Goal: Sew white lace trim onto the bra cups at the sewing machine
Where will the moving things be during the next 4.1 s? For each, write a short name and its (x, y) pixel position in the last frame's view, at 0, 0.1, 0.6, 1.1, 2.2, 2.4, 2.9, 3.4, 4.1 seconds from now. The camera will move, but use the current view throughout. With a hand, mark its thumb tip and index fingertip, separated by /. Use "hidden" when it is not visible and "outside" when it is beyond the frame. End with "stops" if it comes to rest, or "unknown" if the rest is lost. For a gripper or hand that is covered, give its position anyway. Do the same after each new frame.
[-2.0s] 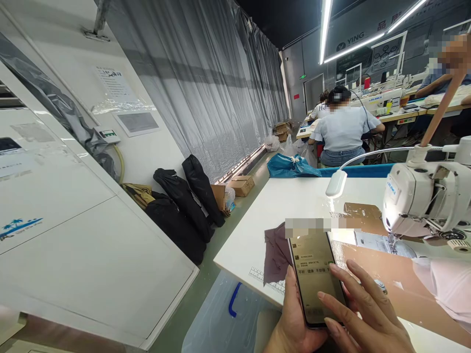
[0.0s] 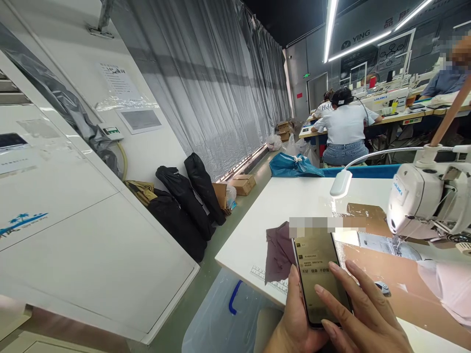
right hand: (333, 316)/(320, 292) (332, 316)/(320, 291) (324, 318)/(317, 291) (323, 317)/(315, 293) (341, 315)/(332, 302) (339, 316)/(331, 305) (342, 314)/(335, 304) (340, 314)/(331, 305) (325, 318)/(316, 292)

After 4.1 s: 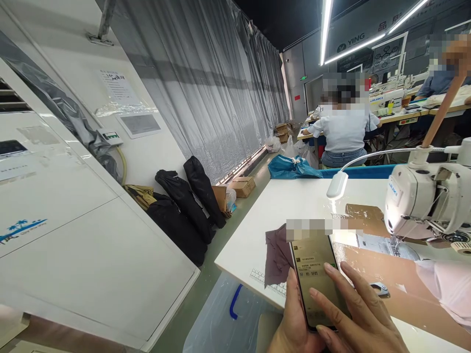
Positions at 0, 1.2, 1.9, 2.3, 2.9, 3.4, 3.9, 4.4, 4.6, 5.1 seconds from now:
left hand: (291, 267)/(324, 261) (292, 266)/(329, 262) (289, 266)/(330, 264) (290, 267)/(334, 266) (293, 267)/(336, 265) (291, 267)/(335, 264) (289, 266)/(329, 262) (288, 264)/(339, 270) (287, 262)/(337, 269) (291, 264)/(331, 264)
right hand: (324, 321)/(315, 294) (328, 315)/(320, 295) (334, 315)/(328, 305) (343, 320)/(335, 314) (338, 315)/(336, 316) (340, 316)/(336, 309) (344, 323)/(339, 316) (354, 314)/(347, 306) (370, 319)/(357, 302) (354, 317)/(344, 290)

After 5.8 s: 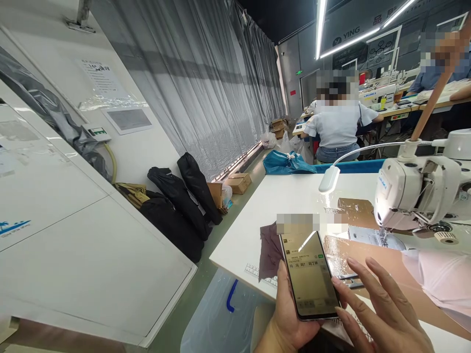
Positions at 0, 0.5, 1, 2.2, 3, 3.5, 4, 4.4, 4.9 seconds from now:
right hand: (345, 309)/(338, 283) (342, 307)/(333, 282) (344, 306)/(335, 280) (339, 309)/(332, 283) (322, 306)/(316, 297) (315, 309)/(308, 286) (313, 307)/(306, 281) (316, 305)/(308, 283) (316, 307)/(306, 289)

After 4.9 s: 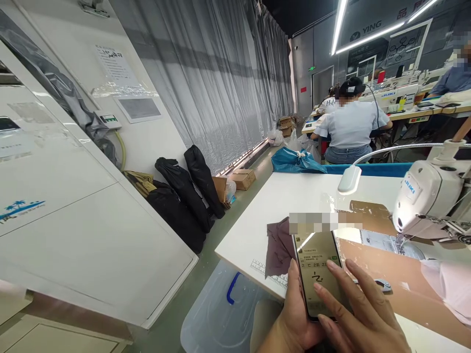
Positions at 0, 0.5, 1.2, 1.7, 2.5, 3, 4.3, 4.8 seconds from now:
left hand: (294, 259)/(333, 257) (293, 258)/(333, 258) (293, 258)/(330, 256) (296, 259)/(337, 257) (296, 260)/(335, 258) (296, 260)/(335, 257) (294, 261)/(321, 252) (295, 260)/(332, 256)
right hand: (329, 309)/(319, 290) (330, 311)/(324, 299) (340, 308)/(334, 310) (331, 303)/(327, 273) (334, 307)/(327, 288) (334, 310)/(325, 294) (326, 308)/(320, 282) (329, 304)/(322, 281)

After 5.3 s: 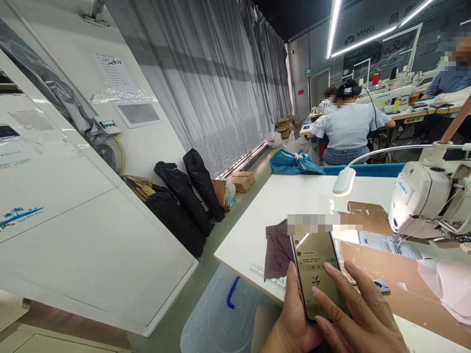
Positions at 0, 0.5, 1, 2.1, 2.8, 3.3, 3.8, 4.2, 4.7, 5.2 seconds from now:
left hand: (293, 261)/(331, 258) (291, 260)/(330, 258) (292, 261)/(341, 268) (294, 262)/(339, 263) (296, 262)/(337, 260) (293, 263)/(330, 261) (294, 263)/(327, 257) (292, 261)/(332, 258) (294, 262)/(334, 259) (290, 261)/(337, 266)
right hand: (329, 312)/(319, 294) (331, 312)/(324, 301) (336, 313)/(330, 302) (335, 308)/(328, 289) (333, 308)/(326, 288) (337, 302)/(332, 277) (340, 304)/(337, 275) (338, 308)/(329, 288) (334, 311)/(326, 293) (337, 304)/(331, 278)

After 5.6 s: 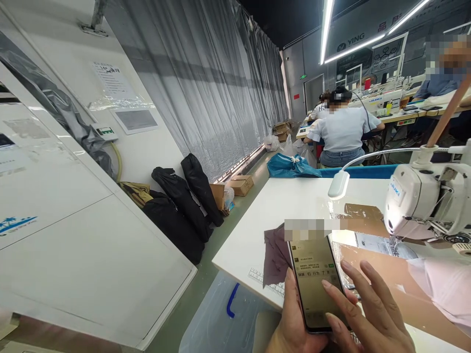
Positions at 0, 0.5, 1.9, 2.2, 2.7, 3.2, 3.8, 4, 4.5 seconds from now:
right hand: (335, 313)/(329, 287) (331, 308)/(324, 281) (336, 305)/(330, 280) (336, 306)/(330, 280) (336, 306)/(330, 281) (336, 311)/(329, 288) (323, 318)/(317, 297) (329, 315)/(321, 292) (332, 314)/(322, 295)

